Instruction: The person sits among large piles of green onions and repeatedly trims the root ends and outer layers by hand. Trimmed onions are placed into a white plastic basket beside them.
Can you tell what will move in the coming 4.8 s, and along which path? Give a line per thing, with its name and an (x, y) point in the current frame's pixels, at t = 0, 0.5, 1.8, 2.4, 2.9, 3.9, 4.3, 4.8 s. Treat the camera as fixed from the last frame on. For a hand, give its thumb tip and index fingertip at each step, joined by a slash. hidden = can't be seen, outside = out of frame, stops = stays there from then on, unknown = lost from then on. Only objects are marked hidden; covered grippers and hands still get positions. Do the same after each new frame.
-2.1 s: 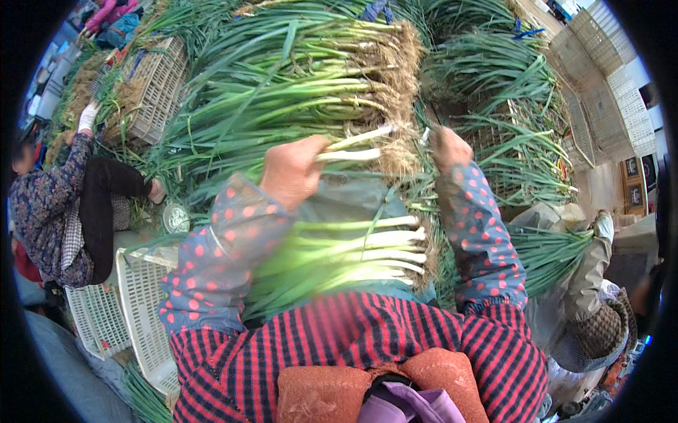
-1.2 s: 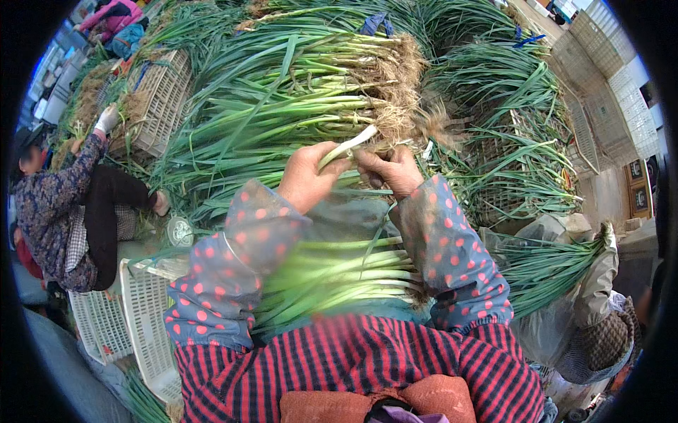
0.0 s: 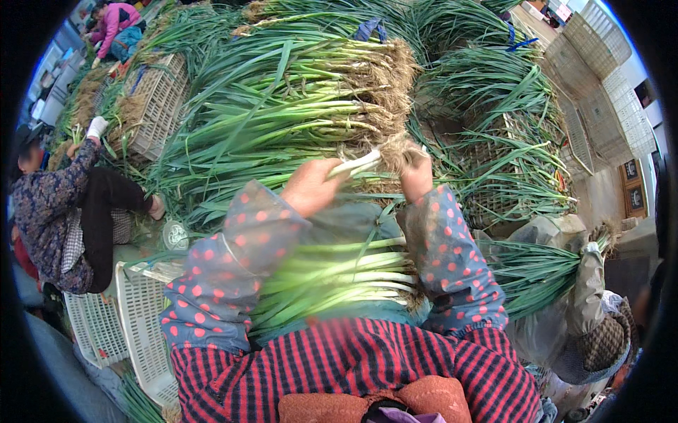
bunch of green onions: (350, 166) (328, 150) (332, 166) (331, 155) (334, 160) (267, 146) (289, 151) (325, 161)
left hand: (346, 173)/(346, 179) (333, 159)/(335, 176) (333, 176)/(331, 186) (336, 166)/(335, 174) (337, 171)/(336, 180) (272, 159)/(266, 157) (292, 165)/(285, 169) (315, 176)/(313, 167)
right hand: (393, 151)/(390, 142) (432, 158)/(440, 154) (374, 168)/(377, 156) (405, 142)/(397, 161) (445, 127)/(436, 130) (380, 194)/(380, 185) (354, 172)/(353, 162) (347, 174)/(349, 161)

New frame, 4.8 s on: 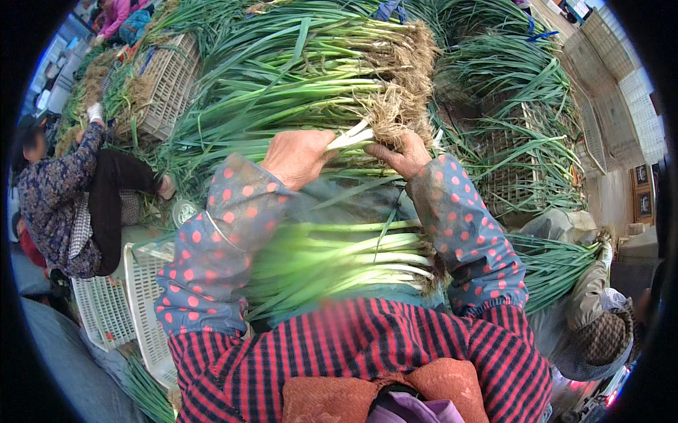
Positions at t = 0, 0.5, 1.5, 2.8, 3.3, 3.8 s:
bunch of green onions: (345, 140) (318, 156) (302, 138) (333, 130) (321, 135) (321, 134)
left hand: (335, 154)/(333, 145) (303, 174)/(306, 164) (306, 162)/(312, 159) (335, 151)/(339, 148) (326, 155)/(329, 170) (324, 150)/(326, 164)
right hand: (367, 153)/(369, 141) (393, 148)/(390, 136) (364, 151)/(370, 145) (375, 128)/(375, 130) (484, 106)/(474, 109) (410, 139)/(410, 125)

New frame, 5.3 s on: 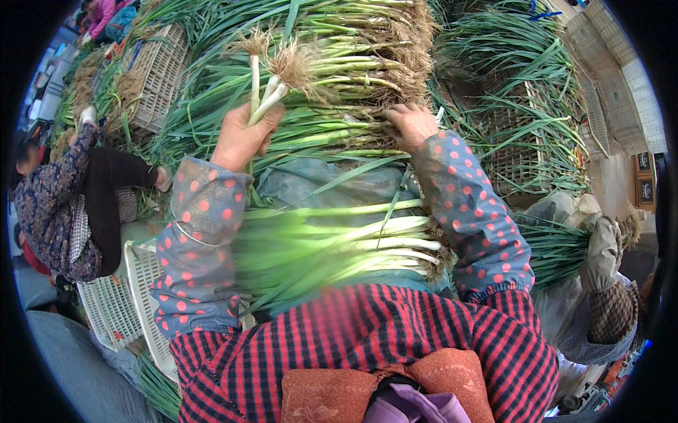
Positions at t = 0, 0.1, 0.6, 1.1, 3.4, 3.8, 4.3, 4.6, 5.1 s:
bunch of green onions: (264, 100) (267, 108) (328, 123) (354, 165) (330, 115) (348, 121) (362, 136) (364, 136) (260, 96)
left hand: (286, 116)/(282, 121) (278, 122)/(276, 128) (324, 141)/(331, 124) (333, 150)/(340, 138) (334, 129)/(334, 134) (356, 139)/(353, 133) (359, 150)/(352, 134) (357, 147)/(352, 132) (280, 109)/(277, 117)
right hand: (390, 128)/(386, 114) (387, 131)/(385, 120) (388, 118)/(385, 112) (384, 122)/(389, 127) (376, 112)/(376, 103) (368, 105)/(381, 70) (380, 120)/(383, 108) (425, 80)/(424, 91) (374, 143)/(374, 129)

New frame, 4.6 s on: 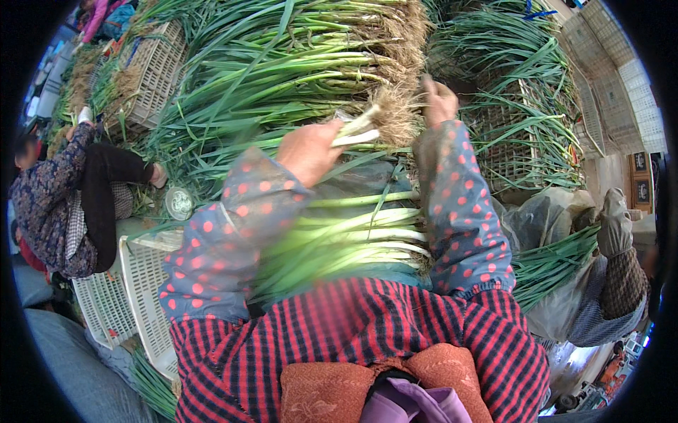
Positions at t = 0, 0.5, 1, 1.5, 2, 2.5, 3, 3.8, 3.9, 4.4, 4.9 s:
bunch of green onions: (354, 130) (252, 91) (320, 114) (292, 82) (268, 90) (292, 98) (301, 134) (288, 115) (284, 112) (290, 146) (284, 117)
left hand: (347, 141)/(342, 126) (271, 104)/(269, 112) (312, 132)/(313, 125) (301, 94)/(301, 77) (266, 105)/(268, 90) (288, 115)/(289, 104) (285, 140)/(298, 122) (301, 133)/(296, 139) (299, 133)/(295, 135) (300, 146)/(303, 135) (300, 129)/(296, 120)
right hand: (416, 76)/(415, 87) (366, 138)/(366, 125) (391, 112)/(391, 100) (359, 93)/(354, 77) (481, 81)/(469, 66) (370, 103)/(377, 77) (438, 88)/(449, 86) (393, 127)/(393, 119) (391, 129)/(392, 122) (392, 151)/(396, 147) (435, 133)/(426, 94)

